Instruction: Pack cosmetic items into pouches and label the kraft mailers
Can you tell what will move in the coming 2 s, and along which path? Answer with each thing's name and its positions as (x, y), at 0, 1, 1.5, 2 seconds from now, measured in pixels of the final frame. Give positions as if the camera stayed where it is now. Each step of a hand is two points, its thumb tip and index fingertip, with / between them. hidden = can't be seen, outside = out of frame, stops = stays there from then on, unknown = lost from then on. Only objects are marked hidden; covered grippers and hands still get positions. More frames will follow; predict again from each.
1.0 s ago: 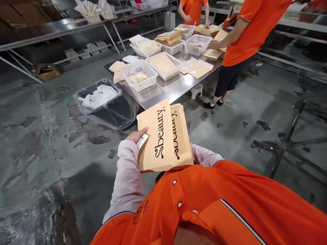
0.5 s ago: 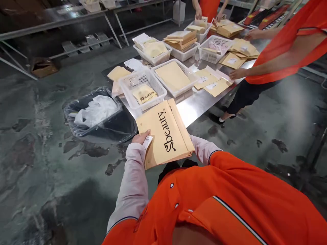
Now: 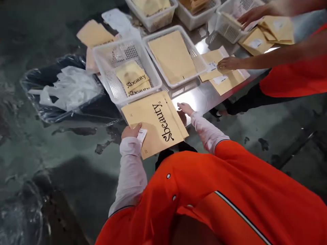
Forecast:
stack of kraft Sbeauty mailers: (154, 124) (146, 126) (149, 124) (148, 124)
strip of shipping labels: (142, 136) (131, 150) hidden hidden
left hand: (140, 125)/(136, 130) (132, 138)/(130, 142) unknown
right hand: (176, 105)/(177, 109) (165, 117)/(165, 113) (157, 119)/(154, 115) (158, 120)/(155, 119)

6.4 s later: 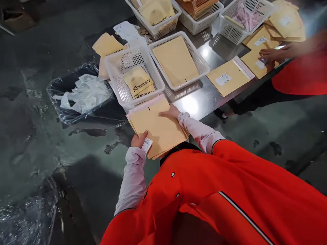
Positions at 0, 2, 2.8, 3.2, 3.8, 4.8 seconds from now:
stack of kraft Sbeauty mailers: (156, 127) (166, 124) (161, 122) stops
strip of shipping labels: (147, 145) (151, 152) (182, 117) (206, 93) (198, 96) (175, 153)
left hand: (146, 132)/(145, 136) (143, 137)/(150, 144) (176, 122)/(176, 124) (178, 63)/(179, 63) (198, 89)/(192, 91) (196, 156)/(189, 153)
right hand: (158, 114)/(163, 104) (140, 124)/(135, 126) (181, 112)/(181, 112) (208, 89)/(210, 90) (200, 91)/(200, 93) (190, 164)/(186, 161)

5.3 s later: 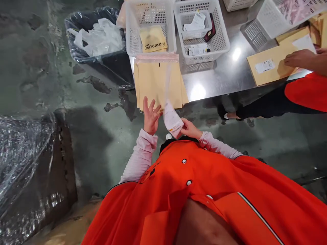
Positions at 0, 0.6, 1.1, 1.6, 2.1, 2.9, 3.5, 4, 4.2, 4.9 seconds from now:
strip of shipping labels: (172, 120) (159, 116) (172, 123) (169, 124) (163, 121) (156, 107) (159, 113) (117, 132) (137, 130) (169, 119)
kraft mailer with pink flap: (159, 82) (159, 82) (159, 82) (159, 82) (159, 82) (180, 74) (211, 85) (208, 88) stops
white shipping label: hidden hidden hidden (169, 122) (160, 93) (178, 87) (210, 96) stops
left hand: (160, 115)/(149, 96) (165, 116)/(160, 108) (164, 118)/(163, 113) (168, 115)/(167, 119) (156, 121)/(160, 125) (159, 101)/(158, 104) (149, 89)/(152, 105) (71, 121)/(91, 127) (131, 134)/(118, 131) (174, 117)/(170, 117)
right hand: (179, 131)/(176, 126) (184, 124)/(174, 116) (169, 119)/(167, 110) (168, 116)/(170, 115) (161, 81)/(162, 80) (197, 71)/(198, 72) (200, 77)/(201, 76) (164, 131)/(161, 129) (155, 131)/(161, 127) (163, 101)/(165, 102)

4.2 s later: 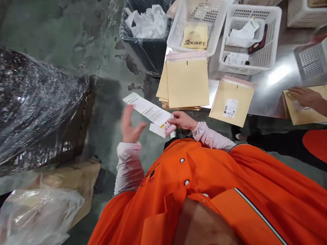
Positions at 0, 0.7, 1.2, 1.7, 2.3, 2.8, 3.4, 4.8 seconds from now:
strip of shipping labels: (151, 114) (182, 116) (183, 124) (187, 111) (179, 110) (170, 121) (182, 110) (171, 115)
kraft mailer with pink flap: (188, 80) (188, 80) (185, 79) (230, 101) (232, 101) (232, 101) hidden hidden
kraft mailer with pink flap: hidden hidden hidden (182, 76) (182, 76) (205, 87) (231, 99) (233, 99)
white shipping label: hidden (183, 108) (186, 90) (228, 109) (229, 109) (229, 109) hidden hidden
white shipping label: hidden hidden hidden (190, 101) (180, 105) (203, 106) (228, 108) (227, 104)
left hand: (144, 116)/(134, 109) (188, 116)/(184, 115) (186, 132)/(182, 131) (188, 118)/(186, 118) (181, 108)/(178, 109) (172, 129)/(170, 128) (183, 115)/(181, 118) (173, 122)/(172, 122)
right hand: (166, 122)/(172, 121) (183, 98)/(184, 99) (194, 78)/(203, 75) (232, 102)/(241, 98) (181, 97)/(182, 99) unknown

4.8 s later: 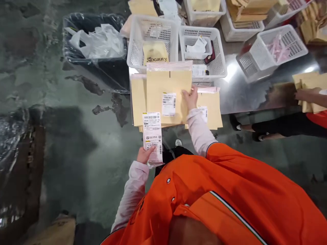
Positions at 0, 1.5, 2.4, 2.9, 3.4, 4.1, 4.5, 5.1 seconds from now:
strip of shipping labels: (152, 137) (160, 144) (172, 137) (163, 136) (166, 135) (171, 133) (166, 135) (158, 143)
kraft mailer with pink flap: hidden hidden (158, 99) (158, 99) (158, 97) (204, 106) stops
white shipping label: (152, 127) hidden (206, 113) (206, 113) (206, 113) hidden hidden hidden
white shipping label: hidden hidden (173, 125) (160, 128) (158, 104) (203, 111) stops
white shipping label: hidden hidden hidden hidden hidden (172, 124) (166, 133) (159, 106)
left hand: (157, 146)/(155, 144) (162, 149)/(158, 150) (171, 133)/(167, 133) (161, 125)/(158, 130) unknown

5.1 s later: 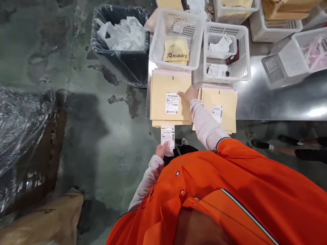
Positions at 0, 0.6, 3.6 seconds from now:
strip of shipping labels: (168, 140) (175, 128) (144, 145)
kraft mailer with pink flap: (171, 96) (215, 108) hidden
white shipping label: (172, 103) (212, 115) hidden
left hand: (170, 140)/(168, 141) (178, 130)/(176, 130) unknown
right hand: (176, 92)/(189, 82) (208, 104)/(218, 96) (152, 145)/(157, 140)

